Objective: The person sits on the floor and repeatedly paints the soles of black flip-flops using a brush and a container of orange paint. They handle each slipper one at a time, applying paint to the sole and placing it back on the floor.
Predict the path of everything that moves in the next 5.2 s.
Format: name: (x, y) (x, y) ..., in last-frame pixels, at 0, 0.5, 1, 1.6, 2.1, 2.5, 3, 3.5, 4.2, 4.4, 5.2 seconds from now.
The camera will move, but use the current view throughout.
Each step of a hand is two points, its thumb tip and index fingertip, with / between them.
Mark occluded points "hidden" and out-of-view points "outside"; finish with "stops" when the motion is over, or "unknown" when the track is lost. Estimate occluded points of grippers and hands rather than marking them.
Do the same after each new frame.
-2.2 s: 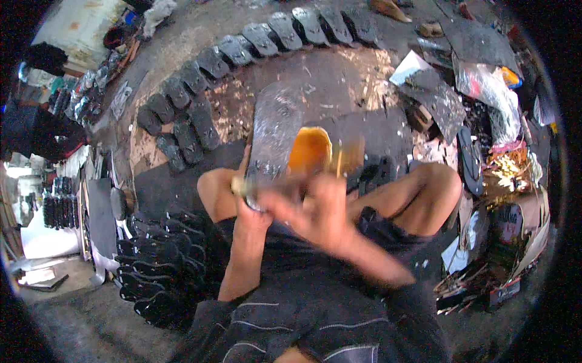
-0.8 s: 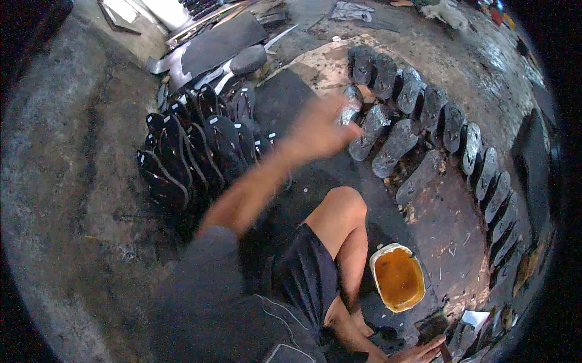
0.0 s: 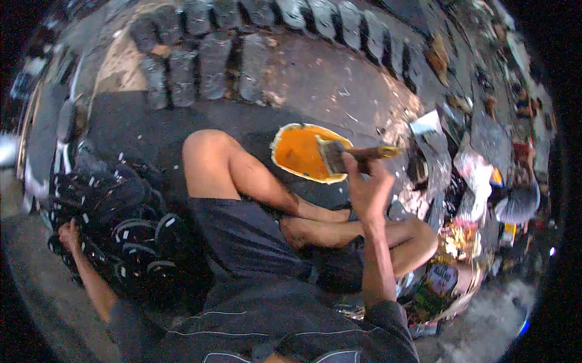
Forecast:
wooden-handled paint brush: (356, 155) (380, 171) (384, 156) (399, 164) (393, 157) (375, 199) (380, 208) (403, 153) (396, 157) (419, 167) (368, 178)
black flip-flop: hidden (174, 166) (288, 167) (298, 192) (328, 156) (326, 122) (340, 114) (342, 150) (303, 62) stops
left hand: (71, 221)/(68, 224) (172, 201)/(168, 186) (258, 189)/(288, 182) (255, 200)/(298, 193) (292, 161)/(319, 147) (287, 149)/(314, 134) (292, 143)/(326, 135) (312, 170)/(324, 154) (276, 77)/(268, 70) (131, 98)/(132, 94) (146, 177)/(147, 172)
right hand: (351, 155)/(355, 154) (377, 169)/(380, 167) (370, 172)/(380, 167) (394, 157)/(405, 148) (357, 186)/(368, 176) (333, 211)/(349, 203) (361, 192)/(378, 187) (386, 161)/(397, 161) (398, 158)/(393, 153) (416, 162)/(416, 160) (357, 183)/(362, 182)

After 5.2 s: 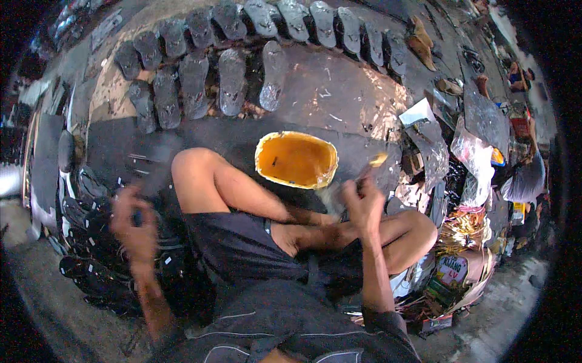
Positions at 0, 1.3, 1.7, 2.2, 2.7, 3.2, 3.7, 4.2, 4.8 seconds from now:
wooden-handled paint brush: (360, 178) (377, 167) (310, 245) (356, 200) (442, 151) (404, 144) (332, 152) (357, 177) (359, 129)
black flip-flop: (145, 172) (287, 205) (306, 150) (304, 137) (305, 74) (312, 74) stops
black flip-flop: hidden hidden hidden hidden hidden hidden hidden (181, 179) (291, 198)
left hand: (141, 204)/(141, 200) (247, 212)/(278, 202) (272, 181)/(287, 147) (262, 160)/(282, 127) (282, 85)/(280, 65) (299, 94)/(295, 86) (83, 212)/(79, 216) (181, 209)/(183, 193) (249, 207)/(284, 196)
right hand: (348, 185)/(355, 182) (349, 181)/(374, 169) (295, 232)/(297, 218) (322, 208)/(336, 196) (420, 138)/(422, 138) (402, 143)/(400, 143) (324, 156)/(331, 150) (354, 172)/(360, 169) (327, 140)/(348, 133)

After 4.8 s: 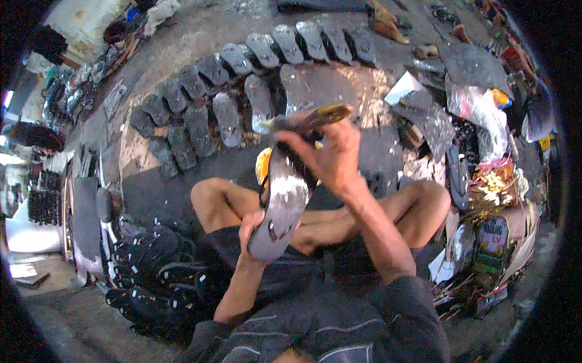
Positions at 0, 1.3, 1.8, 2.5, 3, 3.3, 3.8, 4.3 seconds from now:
wooden-handled paint brush: (307, 121) (329, 192) (444, 140) (383, 132) (337, 147) (327, 179) (283, 146) (354, 128)
black flip-flop: (284, 198) (288, 135) (310, 71) (325, 87) stops
black flip-flop: hidden hidden hidden hidden hidden (179, 193) (264, 173) (268, 187)
left hand: (250, 211)/(281, 199) (262, 162)/(274, 137) (303, 79)/(303, 71) (120, 219)/(120, 218) (110, 228)/(107, 232) (181, 216)/(173, 206) (231, 193)/(261, 185) (237, 205)/(274, 195)
right hand: (284, 138)/(298, 127) (303, 194)/(313, 186) (418, 128)/(422, 124) (355, 137)/(360, 131) (326, 151)/(330, 144) (332, 169)/(335, 171) (276, 162)/(290, 147) (301, 140)/(318, 124)

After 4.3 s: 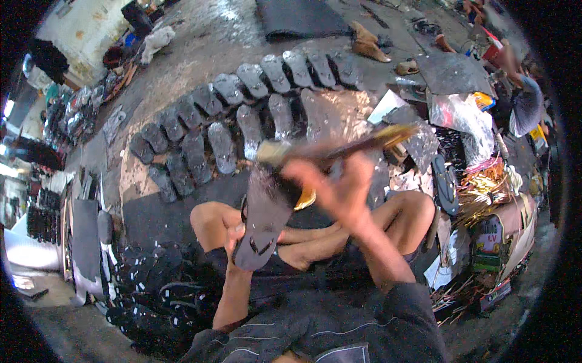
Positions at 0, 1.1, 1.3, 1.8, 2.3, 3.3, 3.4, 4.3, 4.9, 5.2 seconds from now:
wooden-handled paint brush: (336, 152) (303, 225) (362, 140) (453, 147) (414, 137) (352, 173) (336, 196) (284, 229) (269, 282) (300, 237)
black flip-flop: (266, 209) (271, 155) (279, 160) (351, 111) (348, 115) stops
black flip-flop: hidden hidden hidden hidden hidden (96, 232) (143, 222) (260, 199) (278, 182) (273, 168)
left hand: (239, 225)/(272, 216) (247, 179)/(267, 167) (247, 171)/(270, 157) (339, 125)/(338, 117) (320, 145)/(322, 142) (120, 257)/(110, 254) (156, 251)/(146, 245) (226, 227)/(260, 215) (253, 199)/(267, 181) (270, 189)/(275, 170)
right hand: (292, 166)/(306, 151) (290, 209)/(302, 196) (309, 179)/(318, 169) (430, 132)/(434, 132) (414, 138)/(414, 136) (341, 178)/(347, 172) (335, 189)/(340, 184) (279, 206)/(285, 196) (275, 259)/(278, 243) (267, 248)/(266, 223)

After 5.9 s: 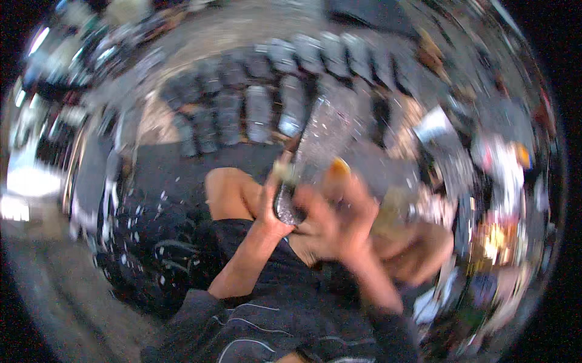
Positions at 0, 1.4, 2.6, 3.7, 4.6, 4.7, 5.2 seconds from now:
wooden-handled paint brush: (341, 192) (378, 169) (403, 161) (373, 183) (459, 195) (445, 186) (337, 174)
black flip-flop: (316, 150) (174, 132) stops
black flip-flop: hidden (178, 180) (289, 195) (332, 163) (392, 88) (395, 84) (408, 67)
left hand: (271, 160)/(290, 139) (162, 206)/(151, 201) (253, 209)/(282, 201) (297, 167)/(323, 157) (351, 128)/(355, 125) (268, 168)/(269, 163) (152, 202)/(149, 207)
right hand: (314, 196)/(326, 186) (369, 170)/(371, 168) (360, 153)/(373, 147) (323, 189)/(331, 180) (451, 201)/(453, 208) (441, 182)/(441, 182) (340, 175)/(345, 170)

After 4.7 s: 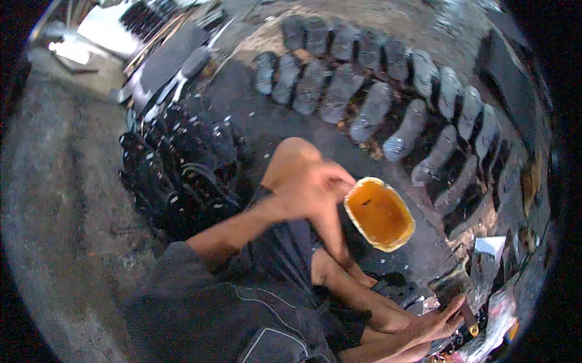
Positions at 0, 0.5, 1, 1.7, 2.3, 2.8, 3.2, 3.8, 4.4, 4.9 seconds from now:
wooden-handled paint brush: (462, 304) (398, 224) (400, 258) (440, 251) (441, 263) (442, 270) (384, 266) (463, 312) (416, 229) (404, 266)
black flip-flop: (496, 182) (512, 171) stops
black flip-flop: hidden (229, 149) (292, 173) (352, 215) (389, 217) (410, 206) (438, 205) (499, 144) stops
black flip-flop: hidden hidden hidden hidden hidden hidden hidden hidden (244, 142) (302, 175)
left hand: (348, 180)/(351, 175) (214, 129)/(208, 131) (285, 198)/(293, 181) (309, 199)/(344, 217) (367, 199)/(390, 197) (368, 195)/(395, 185) (400, 204)/(424, 200) (479, 127)/(478, 122) (255, 136)/(242, 137) (291, 197)/(300, 184)
right hand: (463, 299)/(463, 297) (400, 227)/(406, 225) (410, 257)/(408, 256) (409, 237)/(415, 239) (369, 258)/(388, 251) (381, 254)/(402, 255) (382, 254)/(392, 248) (459, 298)/(460, 296) (409, 230)/(416, 229) (406, 263)/(408, 267)

